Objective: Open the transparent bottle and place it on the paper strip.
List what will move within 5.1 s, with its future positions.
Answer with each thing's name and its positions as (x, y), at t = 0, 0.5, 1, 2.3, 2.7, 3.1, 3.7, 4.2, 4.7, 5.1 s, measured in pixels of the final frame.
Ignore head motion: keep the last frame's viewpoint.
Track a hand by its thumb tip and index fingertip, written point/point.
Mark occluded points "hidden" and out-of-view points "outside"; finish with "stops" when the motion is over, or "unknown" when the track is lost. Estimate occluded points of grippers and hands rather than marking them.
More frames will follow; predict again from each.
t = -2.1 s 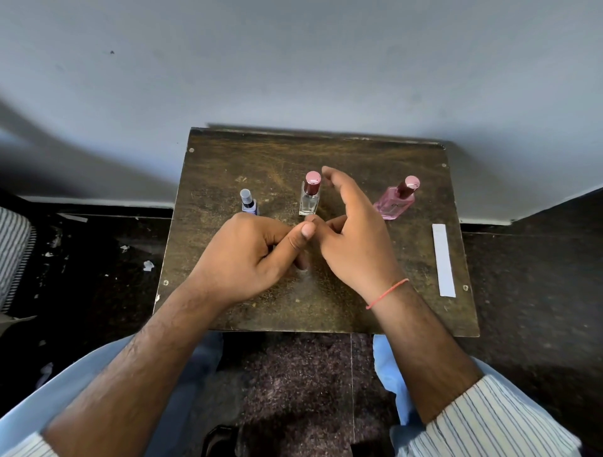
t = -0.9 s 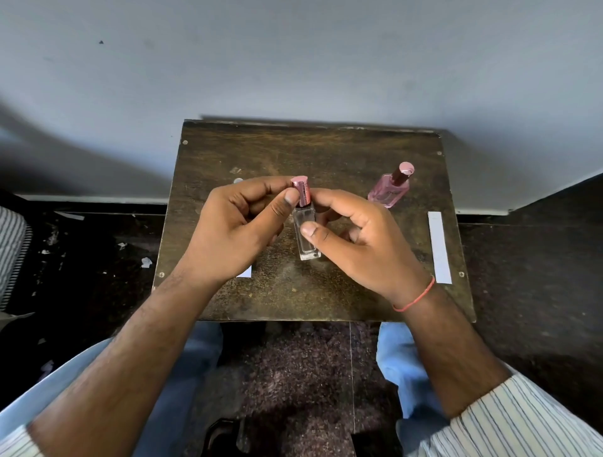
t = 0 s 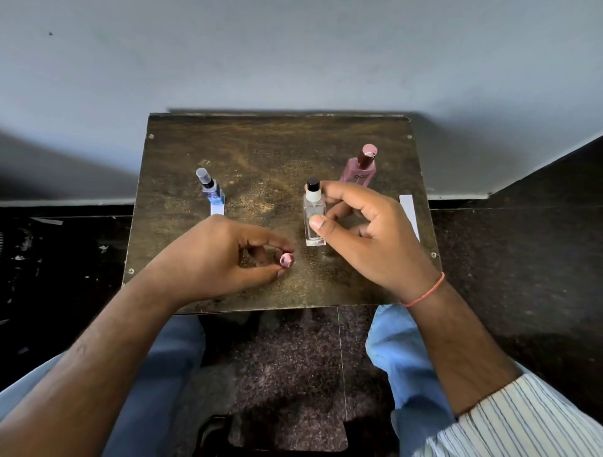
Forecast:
clear glass perfume bottle: (315, 221) (304, 220) (299, 231) stops
shiny pink bottle cap: (286, 260) (274, 257) stops
stapled bunch of white paper strips: (411, 222) (411, 222) (411, 222) (424, 228) (416, 185) (358, 185) (316, 186) (315, 182) (323, 181) (324, 180)
left hand: (280, 274)/(292, 249) (269, 267)/(284, 246) (279, 241)/(282, 211) (265, 170)/(289, 182) (268, 172)/(286, 179) (289, 182)/(299, 183) (300, 192)/(306, 192) (302, 191)/(305, 190) (297, 199)/(307, 188) (298, 201)/(310, 184)
right hand: (318, 221)/(313, 193) (309, 227)/(307, 197) (306, 239)/(297, 210) (409, 231)/(430, 207) (406, 195)/(418, 175) (364, 200)/(360, 179) (317, 205)/(322, 179) (318, 193)/(321, 171) (339, 186)/(337, 175) (340, 188)/(338, 174)

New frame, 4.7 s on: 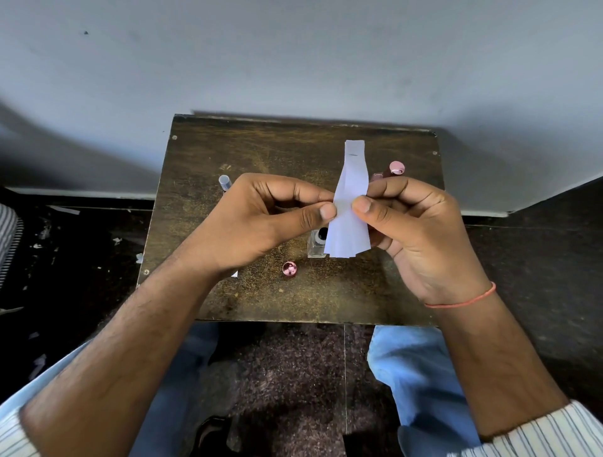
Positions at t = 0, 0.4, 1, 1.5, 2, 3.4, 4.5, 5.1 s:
stapled bunch of white paper strips: (351, 200) (353, 200) (338, 212) (333, 207) (336, 200) (335, 236) (367, 241) (453, 211)
single white paper strip: hidden hidden hidden hidden hidden hidden (323, 196) (311, 193)
left hand: (321, 215)/(331, 203) (322, 217)/(335, 200) (321, 217)/(335, 204) (324, 215)/(326, 207) (326, 210)/(324, 201) (320, 199)/(324, 180) (311, 197)/(319, 187) (305, 188)/(310, 165)
right hand: (367, 207)/(366, 194) (368, 208)/(366, 193) (340, 214)/(356, 197) (342, 215)/(348, 193) (336, 213)/(348, 190) (334, 213)/(331, 219) (347, 223)/(345, 233) (448, 195)/(439, 196)

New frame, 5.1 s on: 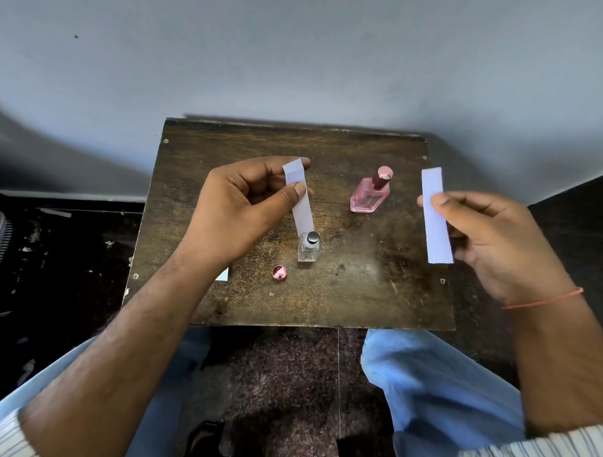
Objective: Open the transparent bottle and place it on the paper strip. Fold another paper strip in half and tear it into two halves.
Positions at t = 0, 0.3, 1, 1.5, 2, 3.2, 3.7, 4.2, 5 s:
clear glass perfume bottle: (308, 248) (308, 248) (308, 248) (308, 248) (344, 233) (340, 237) (341, 235) (343, 233) (346, 231)
stapled bunch of white paper strips: (436, 216) (424, 246) (415, 248) stops
single white paper strip: (300, 198) (293, 194) (283, 214) (288, 220) (299, 222) (306, 227) (316, 234) stops
left hand: (294, 193)/(299, 170) (289, 187)/(298, 164) (283, 195)/(291, 169) (289, 203)/(292, 169) (296, 205)/(301, 179) (307, 212)/(310, 181) (319, 219)/(323, 190) (315, 218)/(321, 189) (314, 217)/(320, 186)
right hand: (434, 199)/(426, 201) (422, 237)/(429, 232) (410, 228)/(428, 215) (304, 262)/(307, 224) (345, 216)/(318, 202) (343, 192)/(329, 221) (347, 197)/(335, 204) (349, 197)/(335, 202) (349, 189)/(329, 194)

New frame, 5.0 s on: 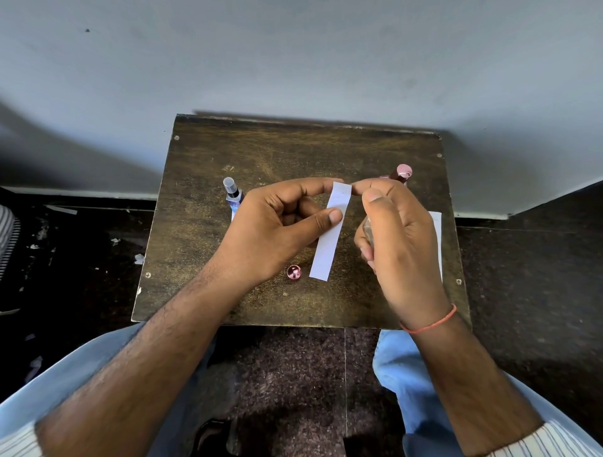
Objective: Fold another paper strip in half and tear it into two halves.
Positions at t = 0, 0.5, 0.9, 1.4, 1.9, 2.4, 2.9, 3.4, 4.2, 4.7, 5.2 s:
clear glass perfume bottle: (368, 231) (376, 233) (390, 235) (397, 242) stops
shiny pink bottle cap: (294, 272) (294, 272) (294, 272) (294, 272) (294, 272) (294, 272) (296, 274) (429, 225) (422, 228) (416, 230) (414, 234)
single white paper strip: (330, 232) (326, 231) (329, 231) (331, 230) (326, 228) (317, 215) (308, 206) (317, 228) (306, 249) stops
left hand: (332, 216)/(338, 185) (329, 214)/(333, 185) (329, 214)/(333, 187) (330, 213)/(333, 187) (324, 210)/(326, 185) (317, 204)/(319, 179) (307, 196)/(307, 169) (317, 210)/(316, 187) (311, 227)/(297, 196) (314, 257)/(305, 221) (303, 266)/(306, 219)
right hand: (371, 188)/(349, 192) (375, 192)/(362, 205) (383, 242)/(385, 221) (390, 254)/(391, 229) (392, 246)/(404, 205) (290, 293)/(303, 269) (291, 278)/(299, 268) (426, 227)/(432, 224) (415, 237)/(421, 232) (408, 239)/(415, 235) (397, 260)/(399, 229)

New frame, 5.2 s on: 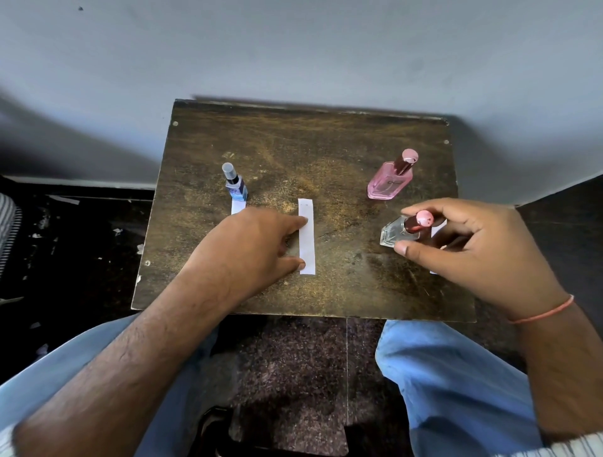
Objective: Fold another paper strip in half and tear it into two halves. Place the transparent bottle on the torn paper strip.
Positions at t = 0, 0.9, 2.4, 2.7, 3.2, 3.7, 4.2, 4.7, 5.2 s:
clear glass perfume bottle: (398, 232) (332, 193) (319, 192) stops
shiny pink bottle cap: (419, 221) (354, 179) (336, 175) (330, 177) (322, 179) stops
left hand: (304, 255)/(308, 207) (299, 255)/(292, 196) (309, 244)/(302, 183) (310, 245)/(301, 183) (308, 246)/(299, 184) (309, 246)/(300, 185) (307, 233)/(299, 188) (340, 229)/(327, 240) (371, 237)/(356, 247)
right hand: (401, 249)/(404, 217) (342, 202)/(343, 177) (331, 198)/(328, 175) (327, 199)/(323, 176) (326, 203)/(323, 183) (327, 200)/(336, 199) (324, 211)/(328, 168) (353, 229)/(352, 214) (397, 201)/(426, 155)

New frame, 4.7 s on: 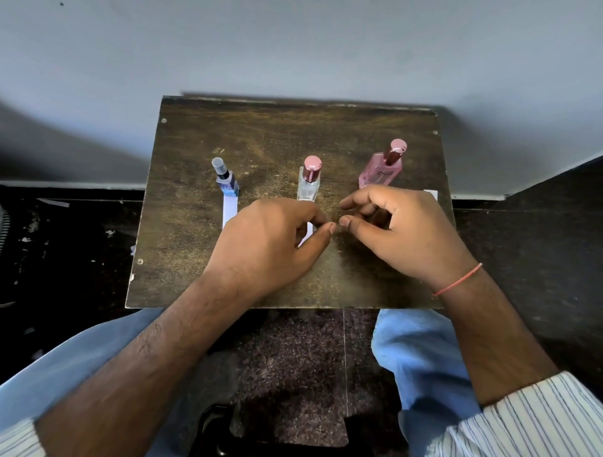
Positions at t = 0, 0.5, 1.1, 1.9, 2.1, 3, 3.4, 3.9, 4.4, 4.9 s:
stapled bunch of white paper strips: (432, 195) (432, 195) (432, 195) (432, 195) (432, 195) (432, 195) (432, 195) (432, 195) (455, 227) (429, 205)
pink glass perfume bottle: (380, 171) (380, 171) (378, 173) (337, 233) (336, 236) (350, 218) (350, 213) (354, 218) stops
shiny pink bottle cap: (396, 151) (396, 151) (393, 153) (330, 194) (326, 191) (289, 222) (279, 228) (279, 228) hidden hidden
left hand: (331, 220)/(319, 232) (361, 227)/(347, 238) (343, 228)/(330, 242) (328, 199)/(334, 169) (329, 195)/(335, 185) (295, 229)/(296, 219) (285, 243)/(290, 220) (309, 214)/(291, 222) (337, 219)/(321, 230) (337, 207)/(323, 229)
right hand: (344, 220)/(343, 206) (387, 191)/(414, 145) (381, 181)/(385, 151) (342, 234)/(334, 204) (342, 234)/(332, 207) (357, 225)/(351, 193) (357, 224)/(352, 193) (393, 222)/(407, 190) (435, 218)/(456, 237) (423, 203)/(417, 212)

